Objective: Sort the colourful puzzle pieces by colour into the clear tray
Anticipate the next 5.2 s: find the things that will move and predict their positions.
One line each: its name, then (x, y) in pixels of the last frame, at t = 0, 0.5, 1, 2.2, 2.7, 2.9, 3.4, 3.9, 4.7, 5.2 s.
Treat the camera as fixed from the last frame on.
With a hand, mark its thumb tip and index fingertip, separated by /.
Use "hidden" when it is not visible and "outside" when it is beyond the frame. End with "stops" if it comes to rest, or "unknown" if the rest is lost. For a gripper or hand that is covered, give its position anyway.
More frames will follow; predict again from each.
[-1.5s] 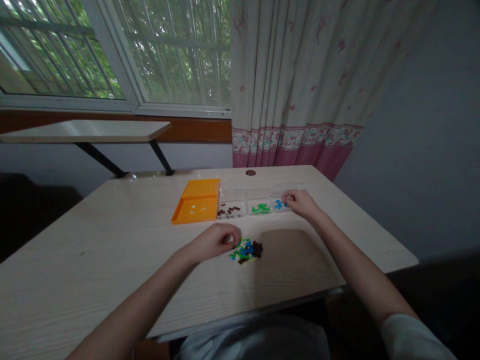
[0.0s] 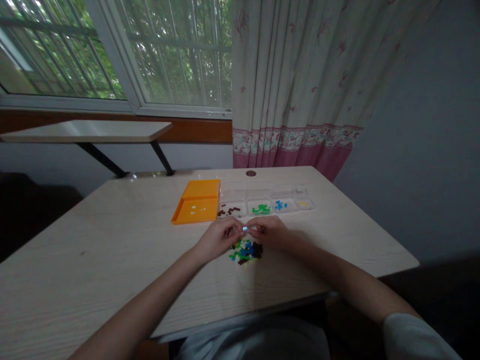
small blue puzzle piece: (245, 229) (259, 210) (260, 209) hidden hidden hidden hidden hidden hidden hidden
small yellow puzzle piece: hidden hidden hidden hidden hidden (244, 228) (260, 213) (265, 210) (305, 205) hidden
right hand: (249, 232)/(247, 229) (262, 214)/(260, 210) (263, 213)/(261, 208) (270, 205)/(268, 204) (248, 230)/(246, 229) (247, 232)/(246, 230) (261, 215)/(260, 214) (266, 211)/(264, 210) (307, 202)/(306, 203) (296, 195)/(294, 194)

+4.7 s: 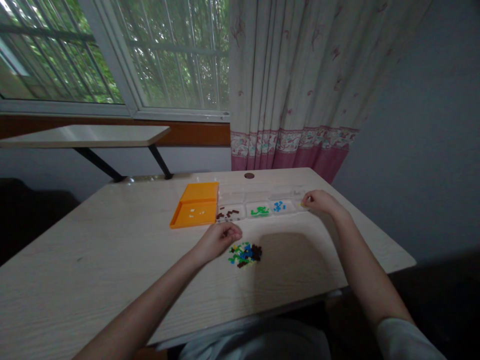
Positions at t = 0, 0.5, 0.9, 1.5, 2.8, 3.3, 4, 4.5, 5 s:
small green puzzle piece: hidden hidden (242, 230) (252, 222) (265, 204) hidden hidden hidden hidden
small brown puzzle piece: hidden hidden hidden hidden hidden (242, 226) (243, 228) (245, 228) (232, 219)
right hand: (305, 203)/(304, 204) (294, 196)/(292, 196) (245, 236)/(242, 229) (254, 224)/(252, 221) (268, 207)/(265, 204) (247, 232)/(245, 228) (247, 231)/(245, 229) (249, 231)/(247, 229) (258, 238)/(253, 239)

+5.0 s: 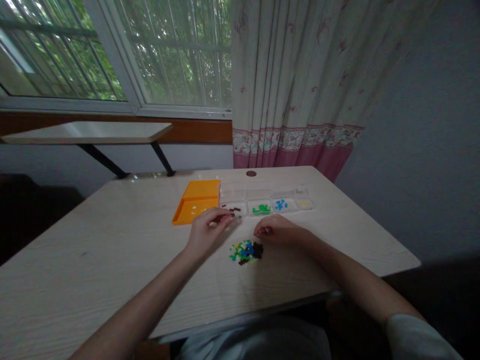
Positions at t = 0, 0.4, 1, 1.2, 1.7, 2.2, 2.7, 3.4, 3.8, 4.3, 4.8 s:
small brown puzzle piece: (234, 216) (231, 212) (225, 210) hidden hidden hidden hidden hidden hidden hidden hidden
small brown puzzle piece: hidden hidden (257, 240) (257, 235) (250, 231) (248, 228) (237, 213) (229, 210) (224, 209) hidden hidden
left hand: (233, 219)/(233, 216) (229, 217)/(229, 214) (225, 213)/(224, 212) (225, 214)/(225, 211) (249, 234)/(248, 234) (248, 232)/(248, 230) (233, 217)/(234, 214) (229, 214)/(229, 211) (224, 211)/(223, 209) (244, 230)/(244, 227) (246, 232)/(247, 229)
right hand: (260, 235)/(255, 237) (261, 246)/(257, 245) (262, 240)/(260, 241) (260, 235)/(258, 236) (254, 232)/(252, 230) (252, 231)/(253, 230) (259, 239)/(258, 238) (260, 241)/(255, 242) (262, 240)/(256, 241) (256, 228)/(253, 228) (252, 230)/(250, 228)

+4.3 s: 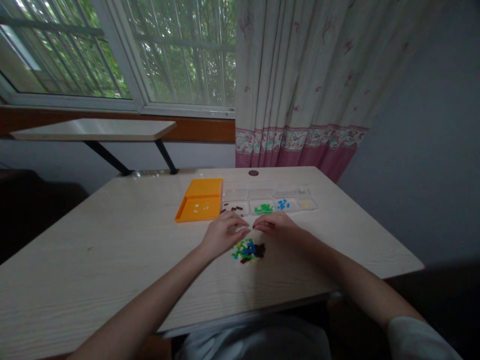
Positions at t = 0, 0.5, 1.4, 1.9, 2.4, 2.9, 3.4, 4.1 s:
small brown puzzle piece: (253, 226) (251, 226) (235, 211) (230, 209) hidden hidden hidden hidden
small white puzzle piece: hidden hidden hidden hidden (254, 232) (251, 230) (250, 230) (228, 209)
left hand: (246, 229)/(246, 226) (248, 230)/(249, 228) (233, 215)/(234, 212) (229, 210)/(229, 208) (237, 221)/(240, 219) (247, 231)/(250, 231) (247, 231)/(250, 231) (229, 211)/(229, 209)
right hand: (257, 227)/(255, 227) (254, 229)/(252, 227) (259, 243)/(253, 242) (257, 239)/(254, 239) (256, 233)/(255, 233) (254, 231)/(253, 233) (254, 231)/(252, 232) (268, 244)/(262, 245)

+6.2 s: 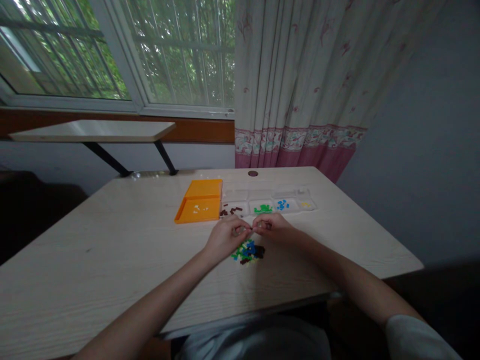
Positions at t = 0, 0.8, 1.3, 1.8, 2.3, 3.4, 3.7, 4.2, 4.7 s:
small brown puzzle piece: (252, 228) (236, 212) (234, 212) (230, 210) hidden hidden hidden hidden hidden
small brown puzzle piece: hidden hidden hidden (255, 235) (251, 227) (232, 211) (232, 212) (231, 211) (226, 210)
left hand: (249, 230)/(250, 231) (233, 217)/(233, 215) (232, 215)/(232, 213) (231, 215)/(231, 215) (251, 232)/(250, 229) (229, 214)/(229, 211) (230, 214)/(230, 211) (230, 215)/(230, 212) (227, 210)/(224, 210)
right hand: (254, 230)/(254, 231) (261, 247)/(256, 247) (260, 239)/(255, 241) (257, 234)/(256, 235) (252, 228)/(253, 228) (262, 244)/(262, 240) (261, 244)/(261, 239) (261, 248)/(262, 244) (260, 243)/(261, 242)

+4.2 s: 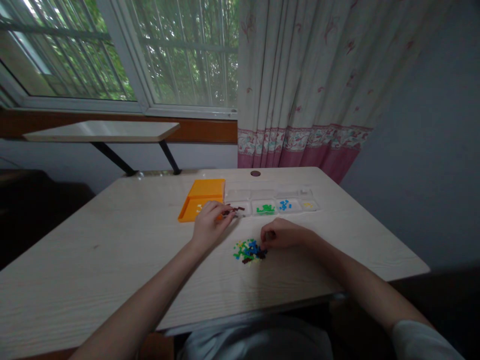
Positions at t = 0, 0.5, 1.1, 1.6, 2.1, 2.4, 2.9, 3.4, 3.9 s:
small brown puzzle piece: hidden hidden (255, 220) (253, 221) (236, 211) (236, 211) (234, 210) hidden hidden
left hand: (232, 214)/(233, 211) (229, 210)/(226, 209) (252, 228)/(250, 223) (249, 226)/(251, 222) (233, 214)/(234, 210) (234, 214)/(234, 210) (232, 211)/(231, 209) (247, 228)/(247, 228) (249, 230)/(249, 230)
right hand: (263, 248)/(264, 244) (262, 242)/(263, 242) (255, 219)/(255, 223) (254, 221)/(254, 225) (261, 243)/(255, 243) (263, 243)/(257, 242) (262, 242)/(258, 242) (256, 231)/(255, 230) (254, 230)/(254, 228)

